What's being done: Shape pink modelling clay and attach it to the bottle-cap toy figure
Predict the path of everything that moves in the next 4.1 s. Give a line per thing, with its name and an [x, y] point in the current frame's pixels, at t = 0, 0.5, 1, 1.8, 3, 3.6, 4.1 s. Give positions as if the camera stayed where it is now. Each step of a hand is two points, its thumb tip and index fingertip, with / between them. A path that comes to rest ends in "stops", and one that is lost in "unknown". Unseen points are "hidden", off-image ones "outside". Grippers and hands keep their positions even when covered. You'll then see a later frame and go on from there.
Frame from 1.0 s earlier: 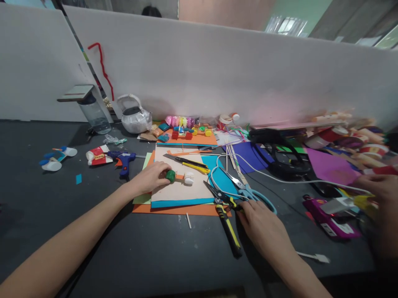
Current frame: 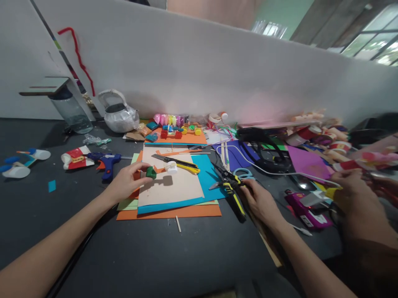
green and white bottle-cap toy figure: [161, 170] [162, 173] [163, 178] [168, 185] stops
yellow and black pliers: [231, 184] [221, 187] [218, 176] [225, 179] stops
short wooden stick: [178, 224] [178, 224] [178, 224] [178, 224] [189, 187] stops
left hand: [152, 177]/[151, 170] [153, 180]/[152, 172] [154, 183]/[154, 177] [157, 191]/[157, 178] [155, 189]/[156, 177] [153, 186]/[155, 176] [152, 183]/[154, 175]
right hand: [242, 186]/[238, 183] [233, 187]/[231, 186] [215, 183]/[214, 179] [179, 185]/[180, 180] [192, 184]/[194, 189] stops

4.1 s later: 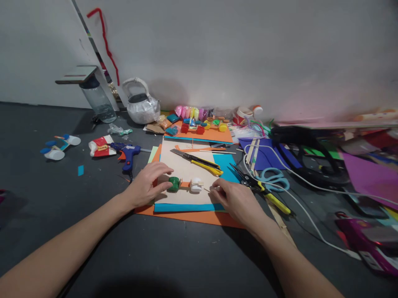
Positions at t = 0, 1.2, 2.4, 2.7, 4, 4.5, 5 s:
left hand: [171, 182]/[174, 174] [167, 178]/[171, 174] [174, 193]/[177, 174] [175, 191]/[176, 181] [162, 170]/[170, 168] [163, 173]/[172, 170] [163, 173]/[173, 171]
right hand: [215, 189]/[214, 191] [263, 184]/[270, 179] [297, 164]/[296, 153] [218, 185]/[215, 179] [217, 136]/[218, 130] [217, 105]/[219, 101] [216, 109]/[218, 105]

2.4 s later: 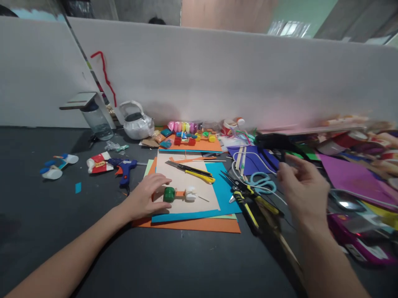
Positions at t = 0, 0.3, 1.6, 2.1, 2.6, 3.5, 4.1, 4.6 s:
clear bag of coloured clay packets: [185, 127] [185, 127] [185, 127] [185, 127] [187, 126] [157, 126] [121, 126] [130, 135]
black clay packet: [200, 127] [200, 127] [200, 127] [200, 127] [200, 127] [189, 126] [157, 138] [165, 147]
bright magenta clay packet: [196, 127] [196, 127] [196, 127] [196, 127] [196, 127] [177, 127] [145, 137] [155, 147]
purple clay packet: [192, 127] [192, 127] [192, 127] [192, 127] [192, 127] [167, 126] [136, 132] [144, 141]
left hand: [169, 203]/[171, 184] [170, 200]/[170, 190] [157, 181]/[163, 178] [157, 184]/[166, 180] [157, 184]/[166, 181] [160, 164]/[157, 147] [135, 127]/[136, 124] [147, 134]/[138, 125]
right hand: [269, 166]/[269, 157] [208, 191]/[205, 186] [205, 146]/[206, 141] [203, 120]/[205, 116] [203, 122]/[205, 119] [200, 103]/[203, 115] [189, 143]/[179, 140] [182, 156]/[175, 149]

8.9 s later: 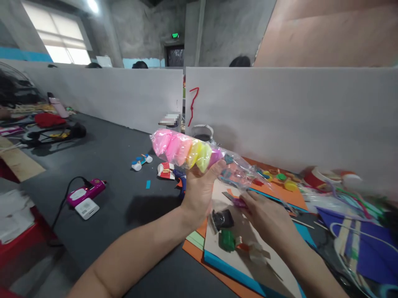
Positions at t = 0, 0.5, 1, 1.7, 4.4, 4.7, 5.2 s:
clear bag of coloured clay packets: [194, 153] [194, 152] [196, 153] [210, 162] [205, 156] [204, 156] [212, 171]
bright magenta clay packet: [239, 202] [307, 267] stops
purple clay packet: [216, 156] [215, 155] [212, 155] [230, 170] [249, 226] [392, 203] [300, 216]
left hand: [229, 161]/[216, 154] [224, 156]/[216, 155] [210, 150]/[215, 155] [225, 161]/[229, 163] [224, 159]/[225, 163] [229, 162]/[226, 165] [250, 182]/[244, 182]
right hand: [240, 203]/[241, 205] [320, 189]/[316, 192] [362, 202]/[336, 208] [276, 192]/[267, 194] [246, 227]/[244, 222] [375, 211]/[377, 195] [298, 216]/[290, 204]

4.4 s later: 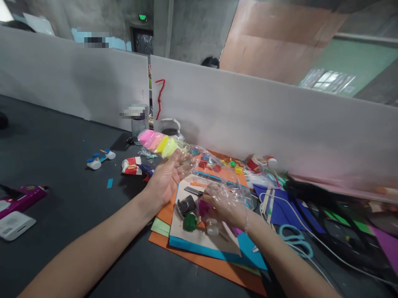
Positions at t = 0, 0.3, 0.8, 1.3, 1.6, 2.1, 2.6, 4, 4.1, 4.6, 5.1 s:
clear bag of coloured clay packets: [167, 147] [165, 147] [173, 160] [178, 169] [181, 175] [187, 179] [183, 170] [174, 157] [173, 159] [181, 170] [181, 169]
black clay packet: [186, 206] [186, 206] [186, 206] [186, 206] hidden hidden hidden [242, 184] [235, 185] [222, 173] [218, 181]
purple clay packet: [206, 204] [281, 172] [235, 189] [213, 178] [222, 177] [216, 181] [210, 179] [198, 166] [197, 168] [206, 172] [201, 174]
left hand: [183, 148]/[185, 153] [187, 151]/[186, 154] [202, 167]/[200, 168] [208, 180]/[198, 163] [212, 186]/[208, 180] [216, 193]/[218, 191] [222, 202]/[217, 208] [205, 182]/[199, 171] [207, 183]/[201, 176] [206, 192]/[206, 187] [210, 184]/[210, 176]
right hand: [204, 206]/[202, 203] [274, 178]/[276, 168] [233, 189]/[230, 181] [216, 189]/[214, 175] [223, 184]/[221, 175] [217, 185]/[220, 185] [223, 191]/[214, 180] [242, 188]/[236, 176] [239, 188]/[229, 175] [220, 179]/[223, 179] [219, 194]/[222, 175]

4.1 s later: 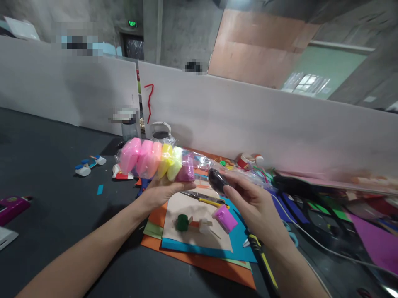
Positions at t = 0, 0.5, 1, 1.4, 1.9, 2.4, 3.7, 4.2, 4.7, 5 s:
clear bag of coloured clay packets: [162, 161] [171, 171] [170, 169] [183, 175] [205, 137] [199, 151] stops
black clay packet: [218, 180] [205, 170] [202, 178] [211, 182] [222, 132] [218, 153] hidden hidden hidden hidden
bright magenta clay packet: [225, 219] [225, 219] [225, 219] [225, 219] [225, 219] [225, 219] [222, 214] [199, 212] [197, 224] [196, 221]
purple clay packet: [186, 168] [195, 171] [189, 173] [198, 180] [214, 138] [208, 154] stops
left hand: [195, 182]/[190, 176] [196, 190]/[196, 186] [199, 183]/[199, 175] [206, 193]/[203, 182] [201, 173]/[195, 166] [186, 170]/[183, 164] [191, 206]/[190, 193] [190, 204]/[187, 211] [192, 213]/[186, 221] [192, 210]/[186, 215]
right hand: [225, 184]/[216, 173] [207, 177]/[211, 177] [207, 192]/[209, 173] [208, 189]/[211, 176] [219, 139]/[220, 135] unknown

